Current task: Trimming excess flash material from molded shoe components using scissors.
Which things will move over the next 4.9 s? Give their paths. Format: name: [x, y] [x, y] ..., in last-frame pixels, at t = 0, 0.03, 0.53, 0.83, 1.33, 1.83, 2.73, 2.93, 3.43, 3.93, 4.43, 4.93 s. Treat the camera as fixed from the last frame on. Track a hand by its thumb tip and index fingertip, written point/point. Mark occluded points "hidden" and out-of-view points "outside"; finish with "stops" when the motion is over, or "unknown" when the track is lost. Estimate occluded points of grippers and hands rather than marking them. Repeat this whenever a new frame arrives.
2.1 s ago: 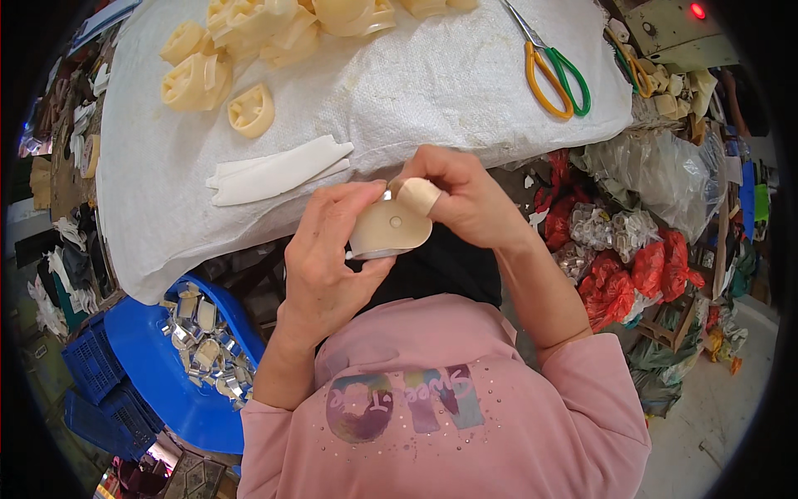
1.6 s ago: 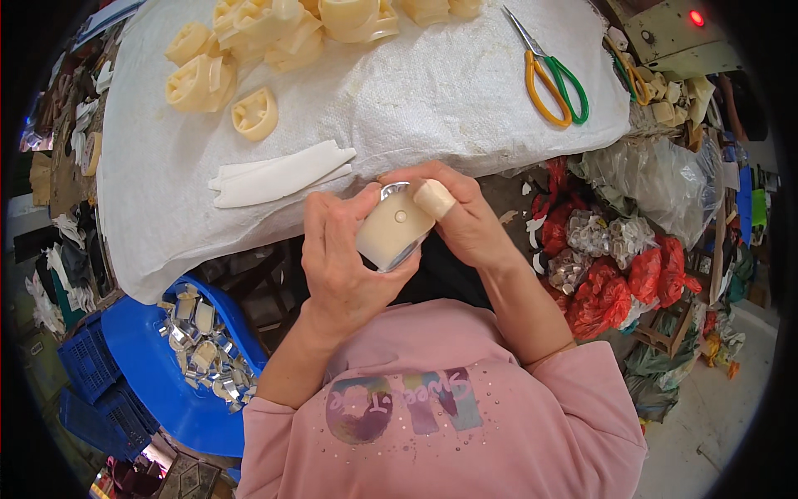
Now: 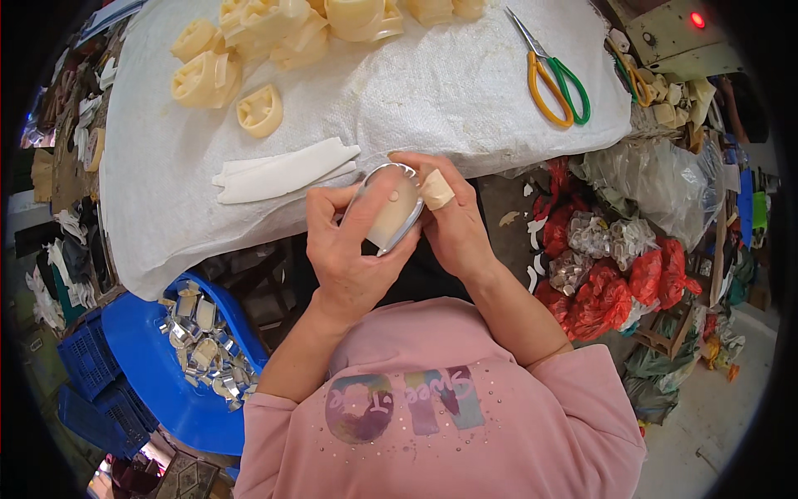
silver-wrapped shoe heel: [389, 210] [391, 208] [388, 203] [392, 213] [401, 213] [399, 190] [377, 193] [372, 178] [391, 163] [385, 165] [384, 164] [390, 175]
green and yellow handled scissors: [547, 70] [547, 70] [547, 70] [547, 70] [547, 70] [547, 70] [544, 71] [522, 133] [479, 232] [465, 214] [459, 223] [514, 230]
left hand: [403, 222]/[385, 163] [404, 223]/[383, 161] [398, 220]/[373, 162] [409, 222]/[376, 164] [413, 219]/[366, 158] [402, 210]/[380, 156] [397, 231]/[364, 157] [375, 206]/[360, 146] [378, 192]/[385, 134] [375, 192]/[380, 134] [376, 191]/[381, 134] [392, 202]/[379, 137]
right hand: [414, 182]/[392, 158] [416, 180]/[392, 159] [417, 177]/[401, 151] [405, 181]/[391, 170] [402, 205]/[395, 173] [402, 218]/[389, 160] [550, 102]/[554, 68] [504, 178]/[527, 122] [474, 275]/[461, 221] [452, 265]/[436, 221] [448, 276]/[436, 224] [504, 269]/[499, 211]

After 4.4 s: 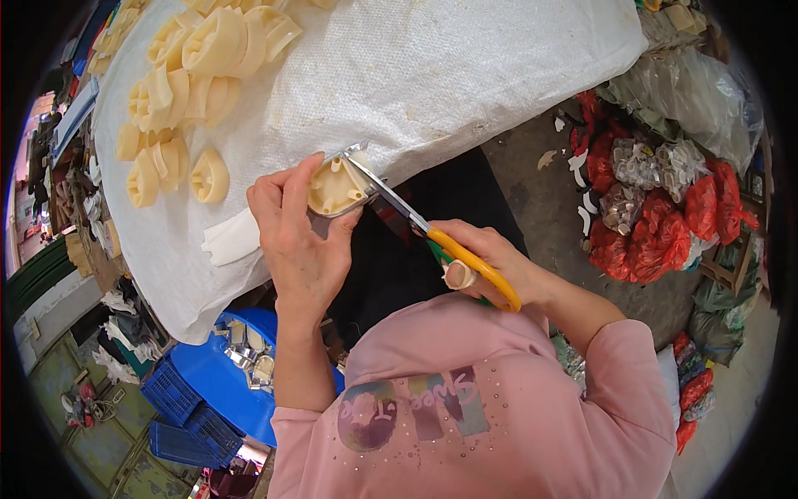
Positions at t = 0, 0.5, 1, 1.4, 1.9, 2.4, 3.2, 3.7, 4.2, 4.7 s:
silver-wrapped shoe heel: [338, 186] [331, 210] [336, 227] [336, 232] [334, 226] [328, 203] [326, 149] stops
green and yellow handled scissors: [433, 235] [494, 240] [493, 256] [496, 250] [490, 243] [511, 127] [509, 86] [461, 95] [397, 32] [433, 27]
left hand: [344, 213]/[318, 159] [343, 239]/[307, 172] [336, 263]/[328, 192] [342, 267]/[328, 197] [353, 264]/[323, 187] [342, 239]/[314, 169] [331, 182]/[311, 123] stops
right hand: [448, 282]/[421, 228] [505, 271]/[485, 203] [528, 266]/[496, 223] [547, 261]/[499, 217] [540, 249]/[494, 212] [548, 176]/[520, 113] [479, 117]/[445, 37] [429, 121]/[410, 57] [376, 57]/[361, 15] [410, 35]/[388, 7]

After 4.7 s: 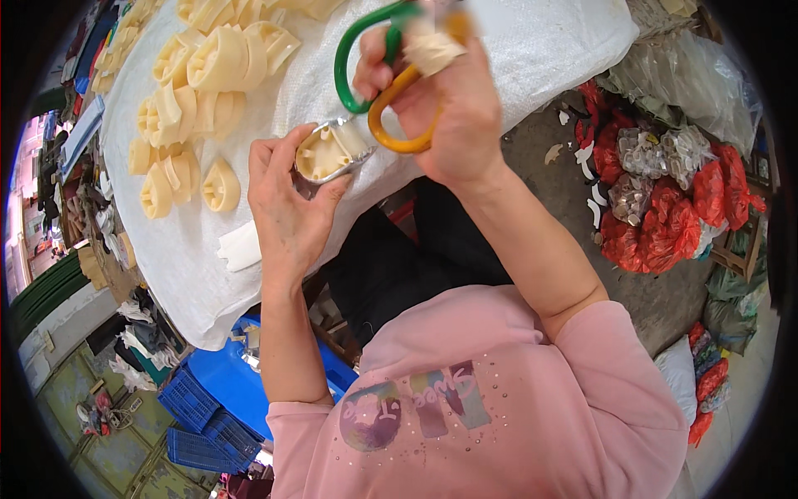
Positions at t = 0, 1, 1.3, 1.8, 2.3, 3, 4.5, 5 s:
silver-wrapped shoe heel: [329, 151] [336, 148] [331, 149] [338, 147] [294, 252] [265, 380] hidden hidden
green and yellow handled scissors: [419, 35] [393, 85] [393, 93] [482, 53] [475, 20] stops
white strip with silver face: [241, 246] [241, 246] [241, 246] [241, 246] [241, 246] [241, 246] [232, 245] [248, 64]
left hand: [337, 183]/[313, 129] [342, 173]/[316, 124] [342, 174]/[317, 124] [341, 177]/[317, 129] [323, 278]/[269, 236] [271, 372]/[255, 384] [272, 266]/[255, 258] [272, 255]/[249, 230]
right hand: [402, 42]/[379, 16] [402, 106]/[372, 50] [415, 107]/[384, 50] [470, 63]/[454, 4] [507, 41]/[467, 1] [381, 70]/[345, 47] [282, 212]/[266, 215] [327, 96]/[315, 73]

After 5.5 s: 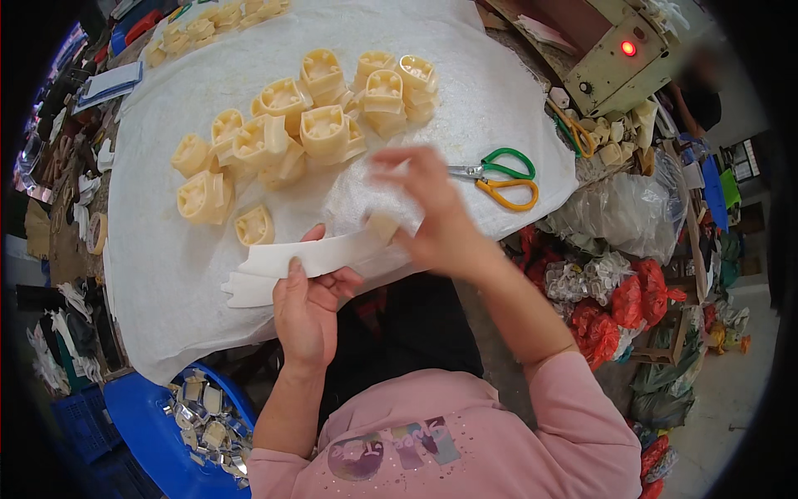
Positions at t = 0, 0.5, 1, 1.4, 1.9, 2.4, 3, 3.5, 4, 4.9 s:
white strip with silver face: [314, 256] [300, 258] [291, 266] [293, 274] [296, 286] [302, 299] [296, 323] [305, 320] [319, 308] [359, 294]
cream plastic shoe heel: [416, 72] [415, 73] [454, 79] [423, 215] [416, 209] [359, 317] [349, 332] [354, 319] [358, 309] [366, 302]
left hand: [291, 258]/[322, 229] [275, 264]/[306, 234] [267, 274]/[297, 245] [269, 280]/[294, 248] [273, 293]/[299, 261] [293, 300]/[316, 267] [303, 319]/[333, 277] [303, 321]/[331, 278] [295, 317]/[310, 287] [353, 314]/[341, 288]
right hand: [379, 218]/[372, 176] [427, 97]/[425, 61] [455, 88]/[463, 79] [437, 228]/[431, 200] [429, 214]/[428, 186] [382, 310]/[382, 290] [369, 317]/[363, 315] [372, 310]/[362, 299] [376, 321]/[361, 308] [384, 318]/[362, 310]

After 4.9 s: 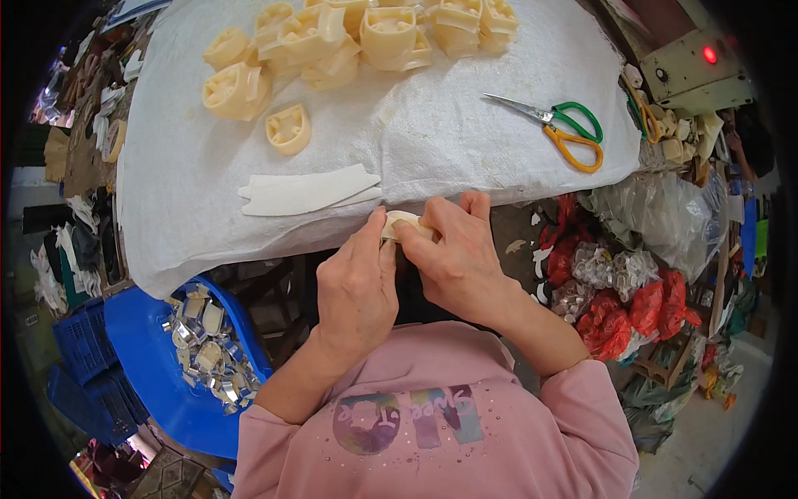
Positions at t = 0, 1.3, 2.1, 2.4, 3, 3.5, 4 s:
white strip with silver face: [401, 216] [399, 232] [393, 239] [400, 238] [411, 242] [409, 245] [407, 248]
cream plastic shoe heel: [407, 227] [418, 235] [404, 250] [407, 251] [425, 260] [425, 276] [429, 259]
left hand: [388, 238]/[379, 207] [375, 250]/[363, 207] [382, 247]/[382, 246] [388, 246]/[385, 247] [408, 258]/[407, 244] [412, 244]/[394, 266] [418, 264]/[405, 239]
right hand: [420, 250]/[399, 237] [428, 249]/[429, 235] [439, 263]/[424, 248] [435, 257]/[439, 259] [443, 261]/[433, 249] [447, 271]/[433, 264] [448, 259]/[439, 245]

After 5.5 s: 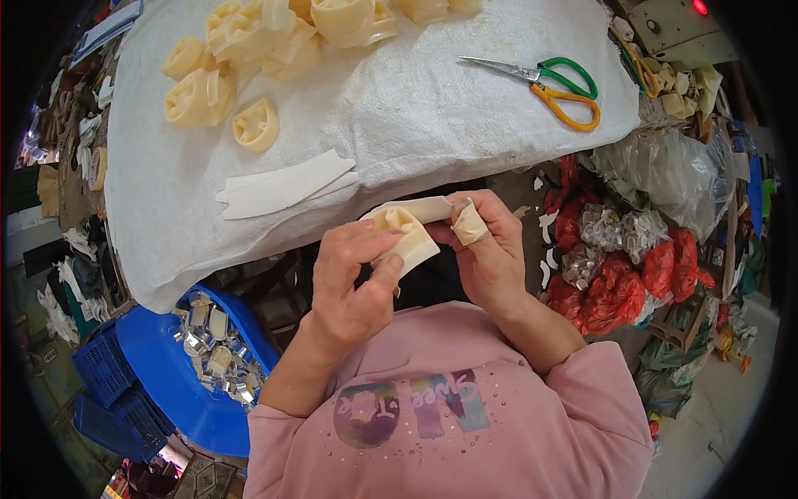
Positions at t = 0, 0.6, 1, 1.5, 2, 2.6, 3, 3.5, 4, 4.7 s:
cream plastic shoe heel: [404, 240] [400, 230] [421, 247] [412, 238] [414, 233] [414, 240] [425, 248] [421, 237] [417, 228] [404, 238]
left hand: [395, 264]/[398, 260] [400, 258]/[401, 262] [416, 262]/[402, 268] [395, 260]/[400, 261] [408, 240]/[391, 230] [409, 242]/[389, 230] [417, 245]/[405, 232] [413, 238]/[405, 219] [415, 251]/[409, 247] [387, 221]/[398, 180]
right hand: [467, 208]/[439, 203] [445, 234]/[419, 207] [443, 244]/[412, 193] [416, 245]/[386, 185] [427, 229]/[416, 212] [430, 222]/[429, 205] [424, 215]/[439, 215] [435, 221]/[436, 209] [444, 243]/[413, 168] [411, 262]/[420, 175]

